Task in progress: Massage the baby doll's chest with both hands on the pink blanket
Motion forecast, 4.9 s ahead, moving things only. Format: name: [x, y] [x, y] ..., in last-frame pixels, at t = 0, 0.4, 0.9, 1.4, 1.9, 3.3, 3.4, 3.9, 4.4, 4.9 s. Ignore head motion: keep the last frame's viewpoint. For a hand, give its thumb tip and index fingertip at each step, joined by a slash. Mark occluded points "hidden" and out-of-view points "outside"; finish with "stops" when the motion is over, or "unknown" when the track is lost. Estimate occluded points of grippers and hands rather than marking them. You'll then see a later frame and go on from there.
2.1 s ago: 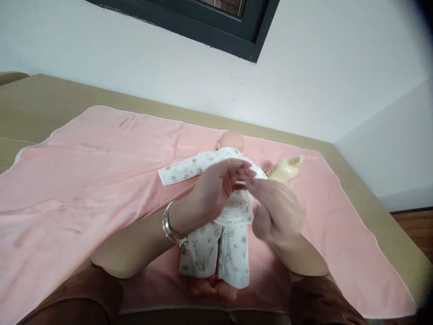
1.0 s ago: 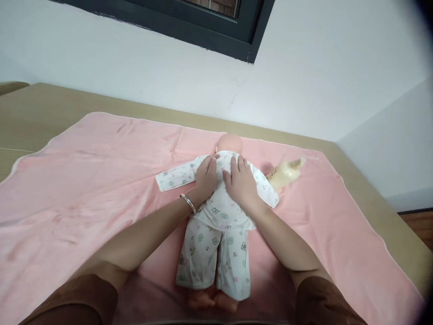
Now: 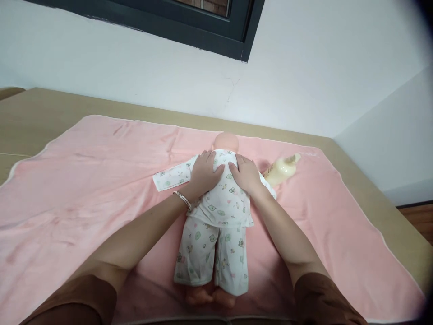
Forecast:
left hand: [221, 166]/[217, 153] [220, 166]/[218, 158] [222, 167]/[218, 159] [220, 166]/[219, 156] [219, 166]/[219, 154] [218, 164]/[218, 157] [218, 164]/[219, 155] [218, 164]/[218, 156] [219, 164]/[219, 162] [218, 164]/[217, 154]
right hand: [231, 162]/[234, 155] [227, 167]/[232, 165] [227, 169]/[232, 160] [229, 167]/[233, 157] [229, 166]/[232, 156] [229, 168]/[228, 160] [228, 166]/[229, 156] [228, 167]/[231, 157] [228, 170]/[231, 163] [229, 166]/[231, 154]

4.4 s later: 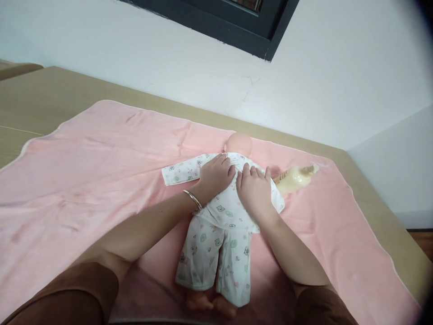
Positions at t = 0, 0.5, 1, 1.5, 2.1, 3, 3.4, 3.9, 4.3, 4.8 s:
left hand: [231, 165]/[231, 163] [230, 164]/[230, 154] [228, 160]/[230, 150] [223, 151]/[230, 149] [225, 151]/[230, 149] [258, 150]/[268, 154] [295, 156]/[307, 167] [295, 169]/[312, 176] [267, 145]/[298, 149] [252, 145]/[296, 148]
right hand: [241, 173]/[244, 165] [241, 168]/[243, 156] [241, 165]/[244, 155] [229, 176]/[230, 161] [226, 179]/[227, 162] [315, 183]/[303, 157] [333, 180]/[319, 157] [306, 174]/[301, 164] [252, 193]/[260, 156] [198, 249]/[212, 191]

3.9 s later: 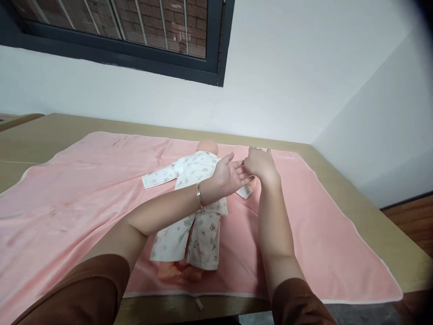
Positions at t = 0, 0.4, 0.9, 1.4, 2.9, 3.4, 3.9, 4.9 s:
left hand: [234, 155]/[249, 158] [197, 137]/[222, 137] [175, 135]/[204, 133] [174, 152]/[209, 153] [217, 239]/[234, 188] [219, 196]/[226, 163] [191, 161]/[200, 158] [189, 157]/[196, 155]
right hand: [249, 159]/[249, 154] [191, 170]/[197, 146] [151, 211]/[155, 167] [169, 217]/[169, 181] unknown

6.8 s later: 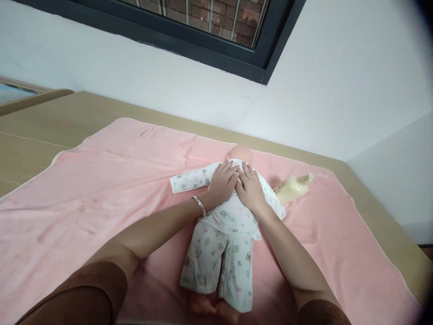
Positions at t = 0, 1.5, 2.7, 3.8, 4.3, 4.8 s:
right hand: [236, 178]/[237, 166] [243, 178]/[247, 171] [243, 176]/[247, 167] [243, 177]/[249, 167] [244, 180]/[248, 171] [243, 177]/[247, 168]

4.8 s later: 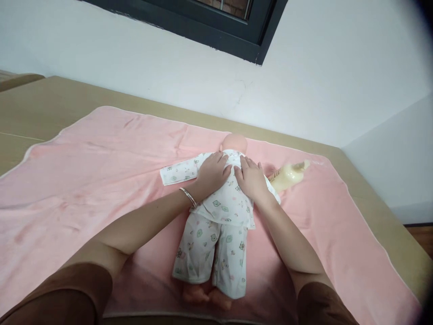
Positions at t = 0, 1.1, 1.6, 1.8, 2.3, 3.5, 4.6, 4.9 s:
left hand: [229, 165]/[230, 158] [228, 166]/[228, 160] [227, 165]/[228, 156] [227, 165]/[227, 156] [227, 165]/[227, 156] [228, 165]/[226, 156] [229, 169]/[228, 168] [228, 166]/[226, 155]

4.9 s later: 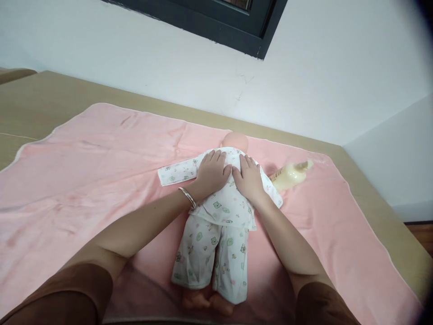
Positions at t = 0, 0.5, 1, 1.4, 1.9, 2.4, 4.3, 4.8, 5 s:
left hand: [228, 165]/[226, 155] [221, 157]/[228, 155] [220, 157]/[226, 154] [218, 158]/[225, 155] [221, 155]/[226, 153] [284, 155]/[297, 168] [230, 185]/[252, 196] [259, 184]/[262, 174] [215, 170]/[201, 178]
right hand: [235, 167]/[240, 156] [235, 169]/[234, 154] [227, 173]/[227, 160] [225, 175]/[225, 161] [232, 213]/[221, 190] [319, 175]/[311, 162] [194, 299]/[190, 219] [241, 250]/[213, 201] [233, 190]/[224, 181]

